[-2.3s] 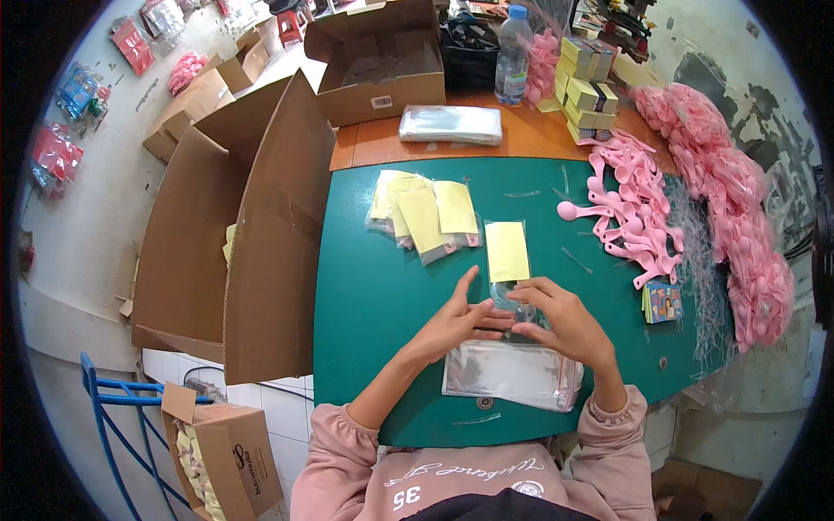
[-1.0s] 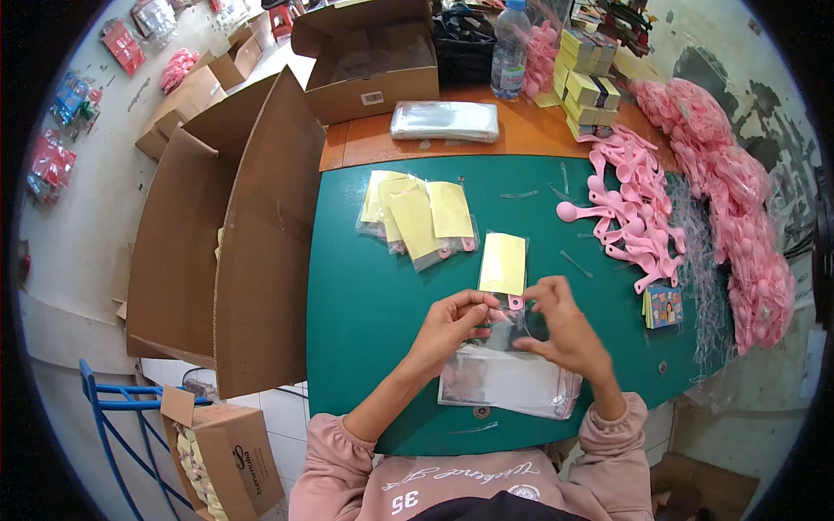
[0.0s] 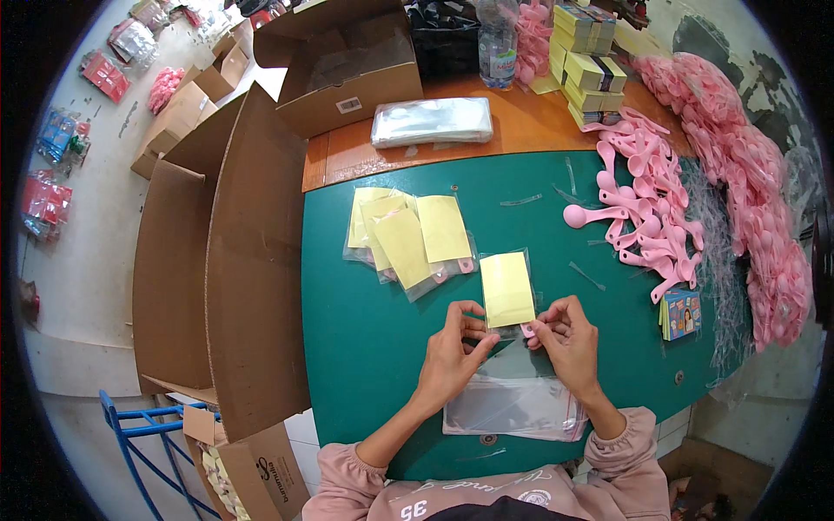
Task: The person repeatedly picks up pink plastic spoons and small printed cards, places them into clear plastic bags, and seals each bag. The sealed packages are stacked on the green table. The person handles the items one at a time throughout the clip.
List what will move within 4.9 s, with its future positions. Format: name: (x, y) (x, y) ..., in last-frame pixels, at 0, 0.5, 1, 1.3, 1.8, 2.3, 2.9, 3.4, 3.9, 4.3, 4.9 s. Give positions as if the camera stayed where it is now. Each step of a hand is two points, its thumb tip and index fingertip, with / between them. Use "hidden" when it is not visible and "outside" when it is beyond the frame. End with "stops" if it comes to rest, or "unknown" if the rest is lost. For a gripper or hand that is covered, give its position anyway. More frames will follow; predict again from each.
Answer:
clear packet with yellow card and pink spoon: (508, 294) (481, 260) (426, 226) stops
clear plastic bag: (512, 362) (512, 362) (535, 357) (538, 359) (529, 344) (531, 359) (529, 352) (395, 324) (482, 348) (509, 366) (509, 364)
pink plastic spoon: (592, 215) (592, 215) (606, 190) (597, 313) (583, 324) (575, 328) (539, 347) (422, 311) (453, 358) (487, 369) (485, 372)
printed card with yellow back: (683, 314) (683, 314) (683, 314) (683, 314) (683, 314) (683, 314) (683, 314) (683, 314) (693, 315) (604, 346) (589, 352)
left hand: (495, 334)/(485, 328) (471, 307)/(467, 261) (525, 344)/(530, 323) (525, 342)/(528, 330) (511, 329)/(508, 319) (526, 345)/(530, 320) (524, 333)/(539, 329) (349, 304)/(405, 277) (470, 300)/(498, 313) (530, 329)/(537, 339) (527, 334)/(538, 342)
right hand: (536, 323)/(541, 316) (575, 260)/(570, 246) (628, 215)/(621, 199) (623, 299)/(630, 280) (607, 306)/(616, 296) (606, 302)/(623, 296) (590, 328)/(584, 295) (708, 260)/(715, 244) (712, 298)/(719, 296) (641, 313)/(652, 293) (621, 327)/(623, 318)

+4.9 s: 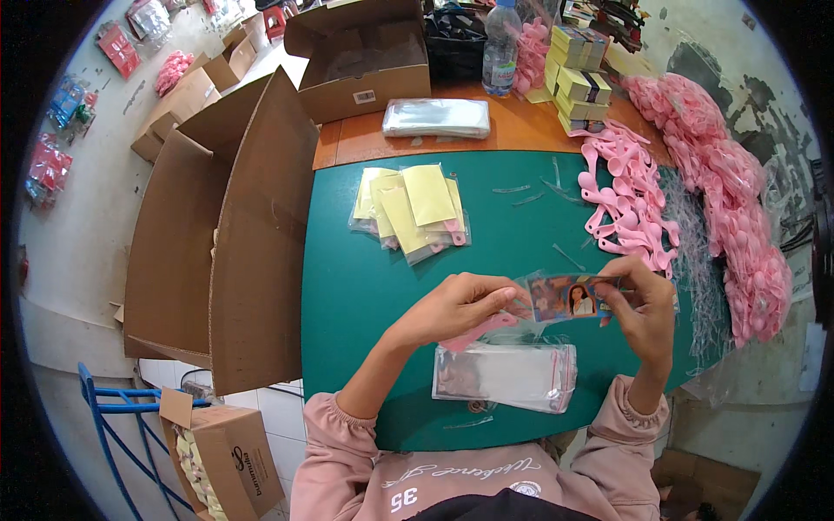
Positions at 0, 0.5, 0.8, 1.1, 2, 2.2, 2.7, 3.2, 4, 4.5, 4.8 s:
clear plastic bag: (502, 313) (525, 331) (541, 288) (544, 288) (509, 252) (508, 257) (502, 258) (508, 263) (499, 266) (497, 266) (417, 192)
pink plastic spoon: (477, 332) (506, 350) (519, 303) (531, 301) (523, 273) (521, 277) (514, 281) (524, 280) (517, 295) (516, 295) (440, 215)
printed card with yellow back: (573, 297) (545, 325) (530, 281) (530, 281) (507, 237) (506, 242) (504, 244) (508, 245) (499, 259) (495, 258) (414, 185)
left hand: (517, 292)/(525, 306) (532, 324)/(535, 279) (502, 300)/(508, 252) (502, 286)/(500, 245) (488, 302)/(484, 273) (489, 300)/(486, 273) (485, 298)/(494, 289) (485, 300)/(496, 291) (488, 301)/(480, 296) (490, 295)/(487, 274) (442, 241)/(432, 206)
right hand: (601, 289)/(602, 280) (533, 331)/(541, 312) (551, 294)/(567, 289) (560, 280)/(566, 277) (501, 321)/(508, 308) (498, 323)/(507, 315) (611, 251)/(612, 242) (533, 300)/(534, 281) (527, 289)/(532, 287) (537, 284)/(533, 265) (615, 236)/(609, 222)

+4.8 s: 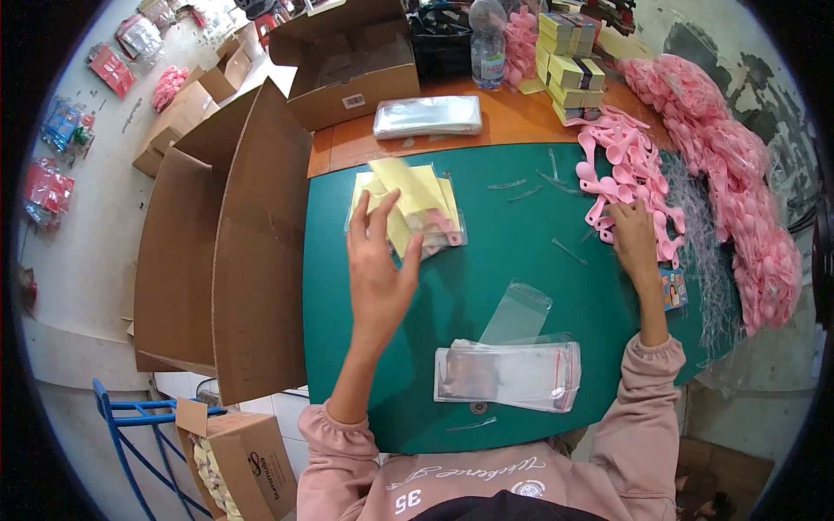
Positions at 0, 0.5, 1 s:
pink plastic spoon: (612, 221) (615, 233) (566, 278)
left hand: (435, 244)/(422, 209) (511, 321)/(520, 298) (517, 308)/(516, 283)
right hand: (618, 227)/(611, 212) (635, 225)/(631, 215) (604, 255)/(610, 244)

